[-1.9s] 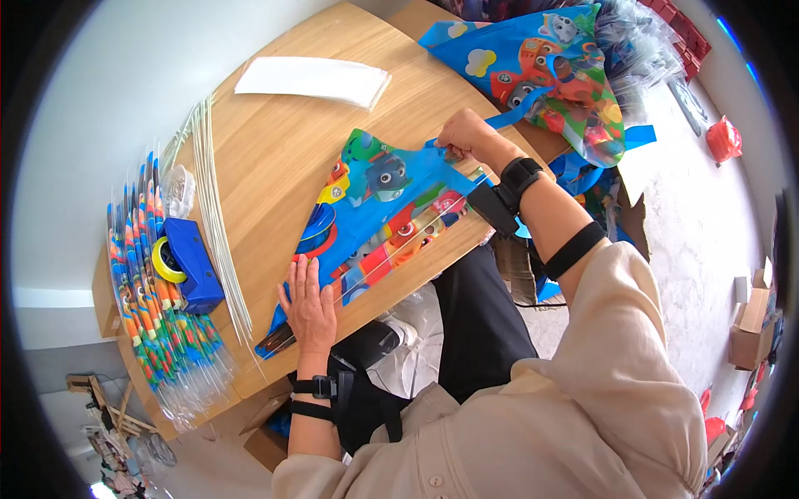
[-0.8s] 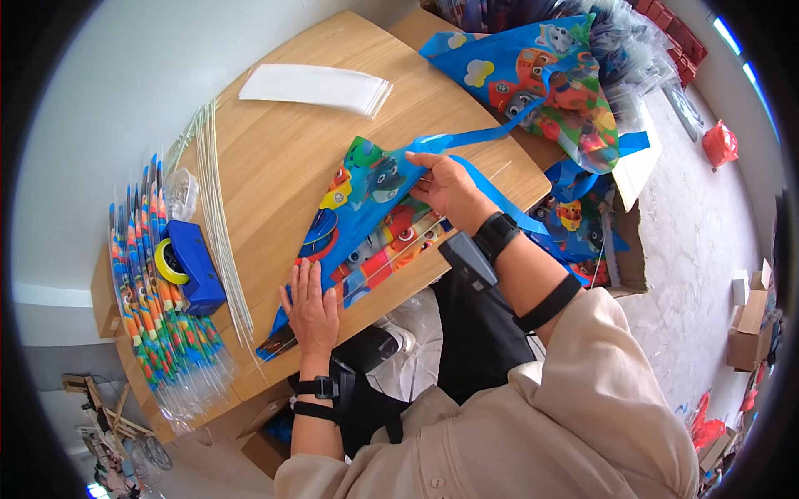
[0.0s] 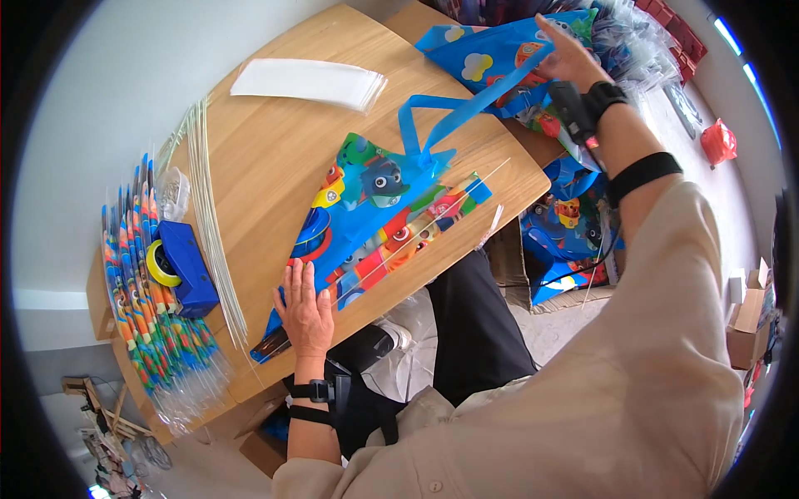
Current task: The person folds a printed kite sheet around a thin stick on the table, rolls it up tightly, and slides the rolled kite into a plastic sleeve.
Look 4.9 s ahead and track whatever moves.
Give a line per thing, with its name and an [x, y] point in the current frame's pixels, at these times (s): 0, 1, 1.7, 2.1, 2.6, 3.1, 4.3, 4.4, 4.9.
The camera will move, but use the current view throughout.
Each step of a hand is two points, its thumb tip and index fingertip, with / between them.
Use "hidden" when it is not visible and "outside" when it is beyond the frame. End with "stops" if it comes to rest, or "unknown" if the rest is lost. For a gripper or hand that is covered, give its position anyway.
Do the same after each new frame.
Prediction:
blue cartoon-printed kite: [368, 227] [374, 229] [407, 193] [390, 231] [377, 230] [383, 229] [381, 228] [379, 228] [359, 232]
left hand: [324, 290]/[309, 263] [328, 293]/[312, 267] [434, 139]/[406, 125] [410, 224]/[416, 209] [290, 268]/[279, 246] [400, 196]/[389, 191] [363, 222]/[363, 215] [359, 225]/[359, 220] [288, 269]/[290, 259]
right hand: [528, 37]/[525, 36] [412, 236]/[418, 198] [414, 236]/[424, 197] [416, 237]/[424, 194] [414, 235]/[424, 197] [415, 235]/[425, 198] [415, 231]/[431, 169] [410, 227]/[431, 160] [402, 226]/[412, 175]

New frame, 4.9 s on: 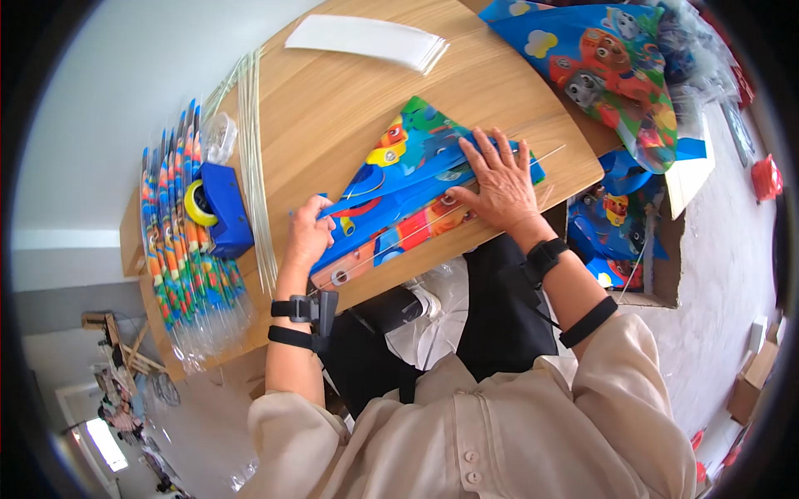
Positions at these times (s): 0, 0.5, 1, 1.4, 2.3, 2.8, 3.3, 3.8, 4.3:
blue cartoon-printed kite: [406, 190] [396, 200] [388, 203] [393, 203] [397, 197] [394, 198] [390, 195] [393, 191] [398, 189]
left hand: [328, 218]/[331, 208] [280, 245]/[285, 225] [340, 230]/[332, 207] [326, 218]/[321, 220] [352, 234]/[336, 226] [332, 234]/[328, 237] [334, 235]/[327, 238] [349, 209]/[344, 219] [345, 197]/[346, 216]

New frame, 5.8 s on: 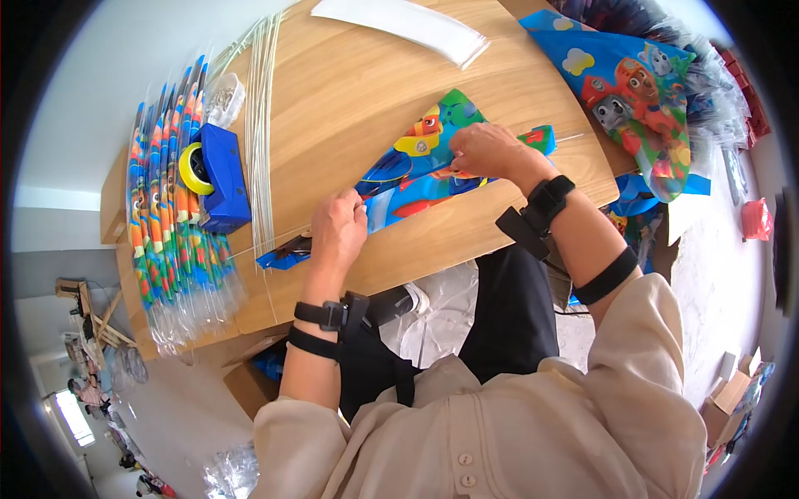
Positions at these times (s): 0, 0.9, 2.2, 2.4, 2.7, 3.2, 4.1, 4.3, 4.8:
blue cartoon-printed kite: [422, 172] [411, 168] [343, 174] [321, 214] [321, 202] [320, 202] [350, 291] [314, 315] [275, 336]
clear plastic sleeve: hidden hidden hidden hidden [402, 14] outside [527, 145] [509, 146] [499, 146]
left hand: [360, 209]/[358, 207] [346, 201]/[337, 201] [347, 245]/[347, 247] [328, 283]/[330, 284] [326, 284]/[327, 287] [325, 284]/[327, 286] [317, 378]/[312, 378] [291, 408]/[288, 406] [254, 426]/[254, 424]
right hand: [448, 165]/[463, 159] [490, 145]/[486, 123] [377, 214]/[384, 212] [431, 111]/[441, 114] [454, 56]/[465, 53] [450, 6]/[448, 6] [512, 147]/[537, 116] [440, 187]/[455, 140] [412, 168]/[433, 124]

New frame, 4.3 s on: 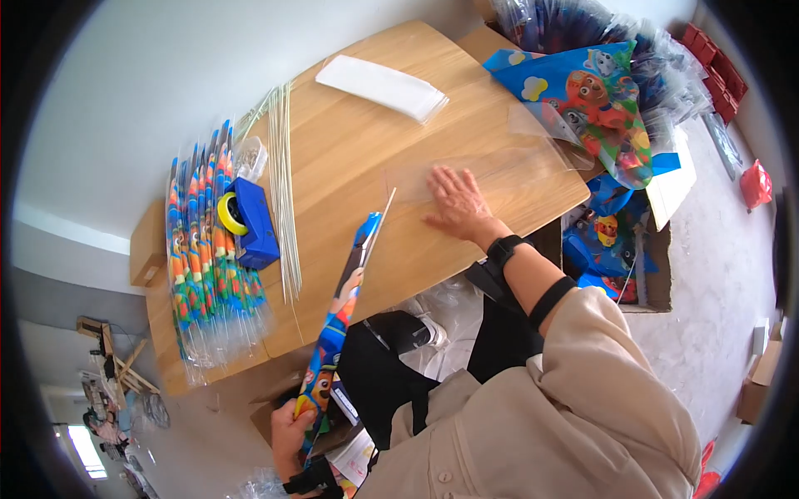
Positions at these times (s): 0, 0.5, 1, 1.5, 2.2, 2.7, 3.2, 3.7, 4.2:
blue cartoon-printed kite: [335, 331] [301, 348] [312, 373] [326, 354] [358, 340] [386, 303] [329, 312] [269, 250] [327, 301]
clear plastic sleeve: [481, 172] [473, 174] [462, 190] [467, 185] [450, 195] [434, 188] [314, 170] [237, 158] [312, 159]
left hand: [314, 414]/[311, 412] [278, 429]/[277, 427] [273, 448]/[272, 446] [283, 425]/[283, 422] [324, 410]/[323, 408] [360, 384]/[357, 384] [344, 389]/[346, 389] [296, 319]/[300, 323] [340, 363]/[343, 362]
right hand: [430, 214]/[438, 175] [406, 202]/[419, 165] [411, 252]/[404, 214] [405, 252]/[410, 228] [403, 277]/[403, 269] [391, 322]/[398, 312] [324, 269]/[330, 279] [313, 214]/[316, 219] [331, 244]/[335, 254]

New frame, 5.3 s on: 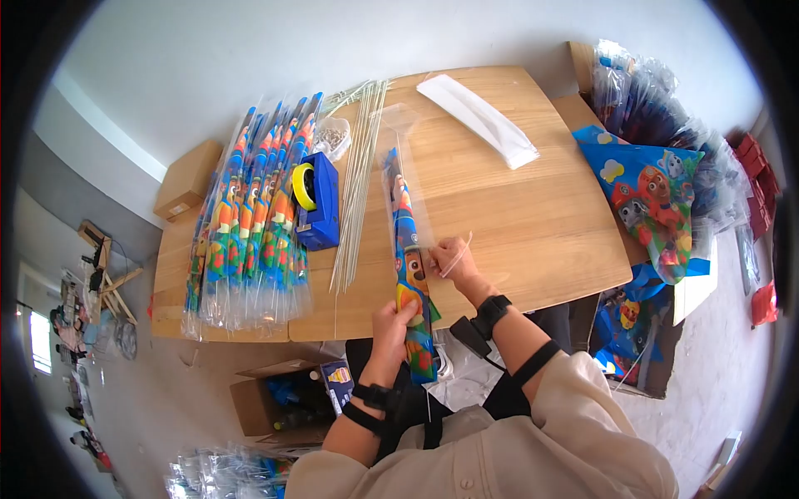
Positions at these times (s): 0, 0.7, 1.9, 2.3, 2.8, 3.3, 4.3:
blue cartoon-printed kite: [409, 262] [410, 238] [425, 215] [407, 239] [412, 230] [420, 186] [420, 199]
clear plastic sleeve: [402, 168] [400, 187] [427, 183] [405, 200] [409, 204] [420, 196] [422, 210]
left hand: [414, 302]/[417, 302] [419, 281]/[422, 281] [409, 355]/[410, 332] [411, 384]/[409, 361] [405, 366]/[406, 348] [416, 302]/[409, 274] [424, 288]/[401, 249]
right hand: [427, 250]/[432, 258] [430, 270]/[439, 282] [435, 275]/[439, 282] [425, 301]/[429, 305] [435, 290]/[436, 298] [439, 305]/[443, 312] [424, 314]/[421, 305]

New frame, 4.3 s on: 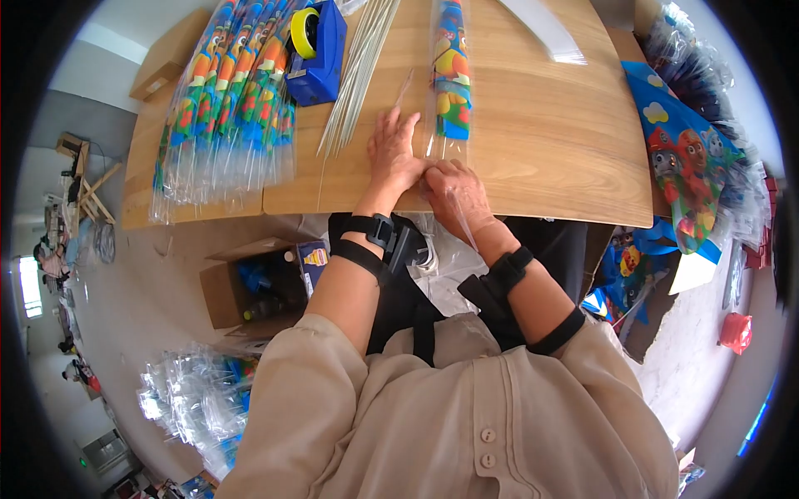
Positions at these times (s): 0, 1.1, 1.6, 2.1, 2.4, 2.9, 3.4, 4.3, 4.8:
blue cartoon-printed kite: [451, 60] [456, 72] [457, 75] [456, 78] [456, 77] [456, 78] [442, 65] [441, 54] [196, 55]
clear plastic sleeve: [451, 72] [455, 85] [456, 88] [455, 91] [455, 89] [455, 89] [444, 75] [442, 62] [194, 61]
left hand: [434, 164]/[413, 114] [437, 216]/[444, 184] [435, 200]/[439, 194] [429, 199]/[430, 195] [431, 191]/[425, 190] [427, 188]/[424, 191] [444, 193]/[444, 168] [437, 140]/[428, 137] [179, 130]/[172, 127]
right hand: [432, 194]/[430, 182] [491, 210]/[468, 180] [487, 202]/[475, 191] [478, 208]/[475, 198] [475, 195]/[481, 195] [478, 188]/[485, 193] [474, 192]/[473, 166] [464, 243]/[468, 187] [492, 230]/[486, 226]

